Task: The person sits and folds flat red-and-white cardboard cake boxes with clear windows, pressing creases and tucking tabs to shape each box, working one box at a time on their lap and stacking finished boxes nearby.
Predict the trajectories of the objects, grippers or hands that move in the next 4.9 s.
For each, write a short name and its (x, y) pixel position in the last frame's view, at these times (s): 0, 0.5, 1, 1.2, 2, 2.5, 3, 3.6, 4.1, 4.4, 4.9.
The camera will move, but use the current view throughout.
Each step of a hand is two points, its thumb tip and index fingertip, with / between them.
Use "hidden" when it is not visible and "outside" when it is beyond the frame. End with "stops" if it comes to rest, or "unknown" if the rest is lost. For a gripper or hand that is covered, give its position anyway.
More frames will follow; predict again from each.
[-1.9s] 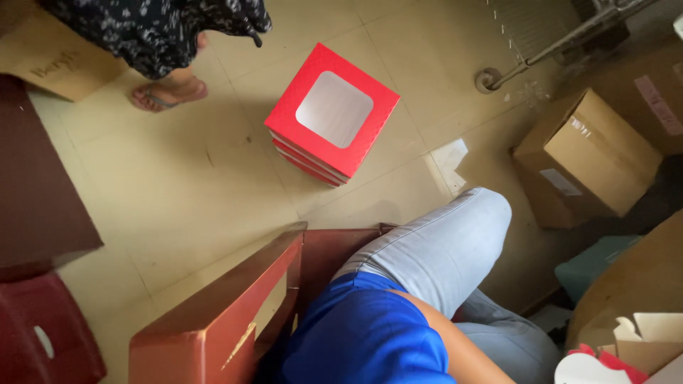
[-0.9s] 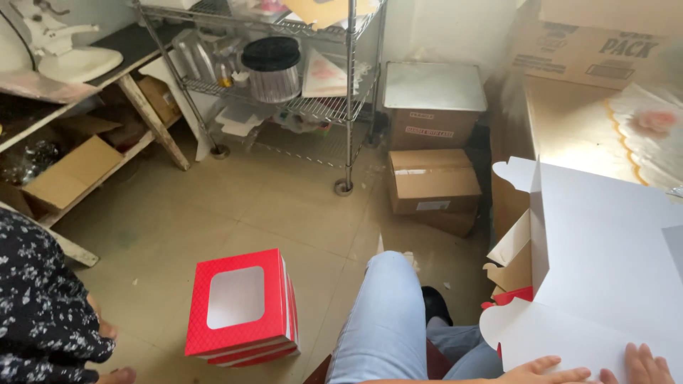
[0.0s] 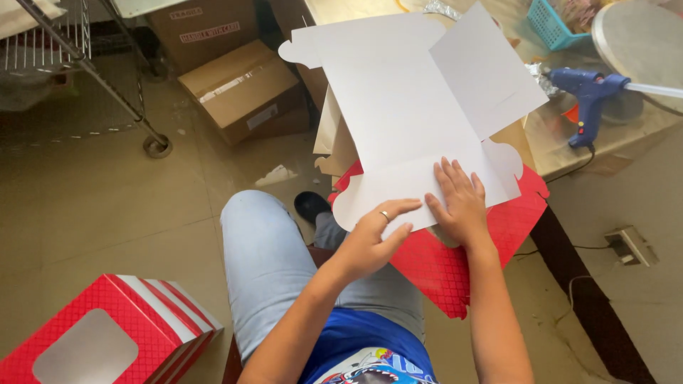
white cardboard cake box base: (406, 117) (407, 121) (408, 126) (402, 128) (409, 124) (421, 125) (436, 147) (429, 148) stops
left hand: (407, 227)/(418, 204) (331, 195)/(328, 173) (348, 205)/(342, 179) (367, 215)/(343, 175) (392, 228)/(381, 187) (366, 214)/(373, 185) (397, 186)/(403, 147) (413, 192)/(421, 155) (414, 203)/(405, 163) stops
right hand: (429, 197)/(439, 165) (425, 198)/(435, 167) (425, 199)/(434, 169) (424, 200)/(433, 169) (387, 243)/(412, 191) (433, 233)/(432, 223) (484, 260)/(492, 257) (455, 233)/(474, 219) (443, 229)/(467, 206) (443, 229)/(463, 205) (443, 229)/(461, 205)

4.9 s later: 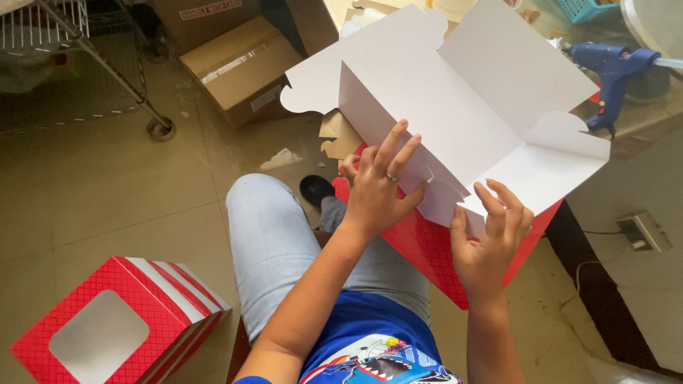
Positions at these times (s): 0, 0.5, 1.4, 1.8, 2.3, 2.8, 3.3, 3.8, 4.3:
white cardboard cake box base: (446, 119) (444, 119) (450, 119) (456, 117) (450, 109) (443, 105) (438, 105) (437, 100) (435, 97)
left hand: (424, 185)/(418, 138) (423, 185)/(415, 139) (426, 192)/(417, 141) (422, 190)/(417, 142) (418, 189)/(417, 143) (416, 189)/(415, 141) (408, 189)/(411, 144) (413, 186)/(409, 145) (391, 182)/(396, 152)
right hand: (457, 211)/(477, 185) (456, 210)/(475, 186) (456, 210)/(474, 185) (454, 208)/(472, 181) (433, 189)/(445, 146) (431, 188)/(445, 136) (419, 187)/(432, 136) (400, 186)/(432, 123) (416, 171)/(445, 110)

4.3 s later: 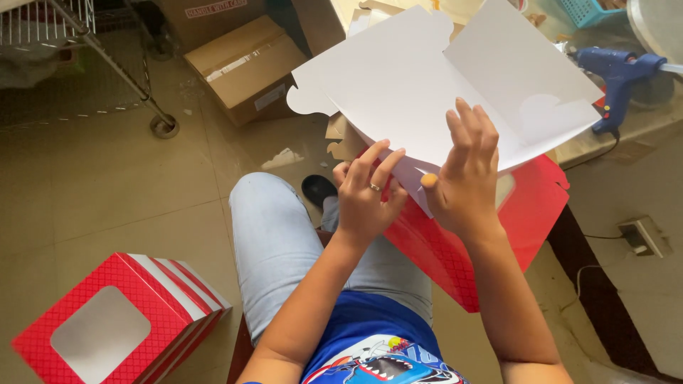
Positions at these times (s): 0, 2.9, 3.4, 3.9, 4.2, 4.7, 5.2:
white cardboard cake box base: (443, 98) (430, 163) (446, 152) (443, 142) (440, 137) (445, 135) (441, 128)
left hand: (395, 182)/(402, 152) (446, 242)/(423, 246) (443, 241)/(436, 210) (436, 209)/(447, 194) (390, 196)/(390, 172) (375, 199)/(378, 190) (338, 205)/(341, 196)

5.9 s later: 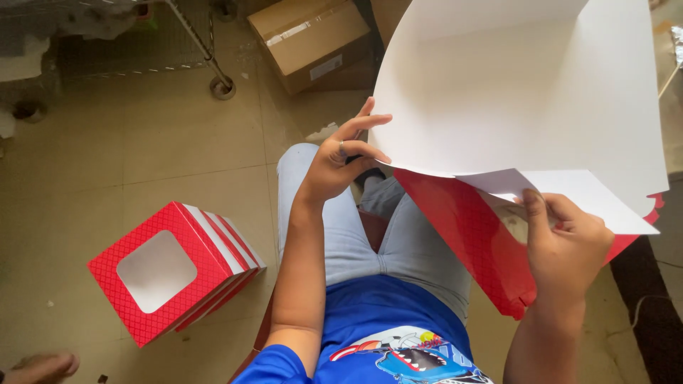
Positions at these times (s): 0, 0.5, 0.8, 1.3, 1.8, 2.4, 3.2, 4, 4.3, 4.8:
white cardboard cake box base: (518, 107) (515, 97) (514, 105) (508, 112) (510, 106) (505, 99) (503, 102) (512, 97) (518, 102) (515, 103)
left hand: (382, 169)/(386, 165) (376, 162)/(377, 160) (392, 181)/(397, 174) (443, 178)/(444, 174) (437, 168)/(437, 160) (434, 169)/(436, 162) (431, 173)/(441, 163) (446, 181)/(465, 173) (451, 177)/(465, 170) (437, 167)/(444, 157)
right hand: (523, 190)/(527, 196) (531, 193)/(531, 199) (516, 201)/(521, 203) (502, 194)/(503, 196) (500, 181)/(506, 185) (495, 180)/(506, 182) (498, 174)/(508, 181) (480, 167)/(493, 174) (475, 164)/(485, 169) (488, 167)/(493, 177)

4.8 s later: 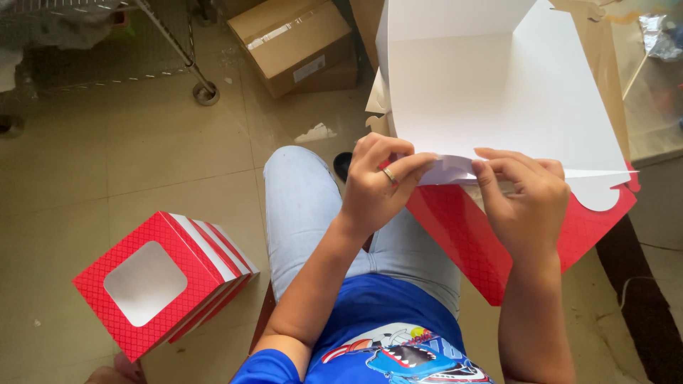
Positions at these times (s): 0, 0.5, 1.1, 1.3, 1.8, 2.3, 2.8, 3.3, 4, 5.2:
white cardboard cake box base: (496, 98) (500, 97) (496, 96) (496, 94) (487, 103) (461, 95) (458, 96) (464, 98) (466, 98) (462, 113)
left hand: (424, 164)/(429, 154) (445, 182)/(448, 175) (438, 169)/(436, 165) (431, 168)/(431, 163) (389, 146)/(394, 136) (465, 185)/(490, 166) (456, 176)/(486, 154) (462, 185)/(488, 169) (460, 185)/(488, 168) (475, 199)/(484, 192)
right hand: (474, 163)/(480, 172) (469, 157)/(471, 164) (467, 163)/(469, 172) (466, 165)/(468, 173) (521, 189)/(537, 169) (588, 230)/(588, 207) (565, 245)/(573, 229) (549, 237)/(569, 216) (608, 227)/(617, 210) unknown

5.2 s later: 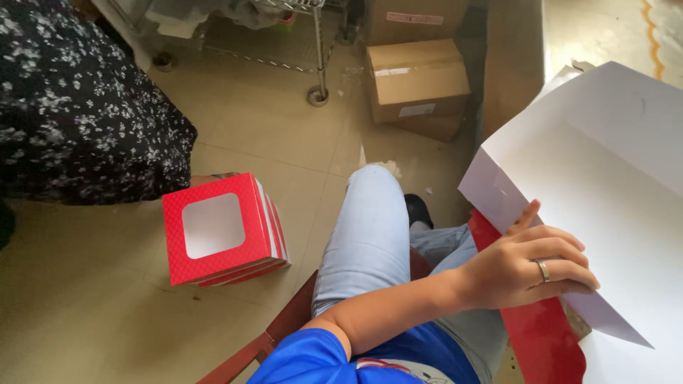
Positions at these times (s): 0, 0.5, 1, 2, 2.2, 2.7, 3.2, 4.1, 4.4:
white cardboard cake box base: (598, 208) (619, 222) (617, 227) (662, 271) (648, 277) (658, 270) (666, 254) (671, 243) (671, 237)
left hand: (578, 292)/(593, 288) (578, 296)/(591, 295) (576, 298)/(587, 295) (584, 314)/(604, 314) (585, 329)/(607, 329) (579, 330)/(598, 331) (591, 303)/(604, 302) (603, 345)/(624, 318) (613, 360)/(636, 324)

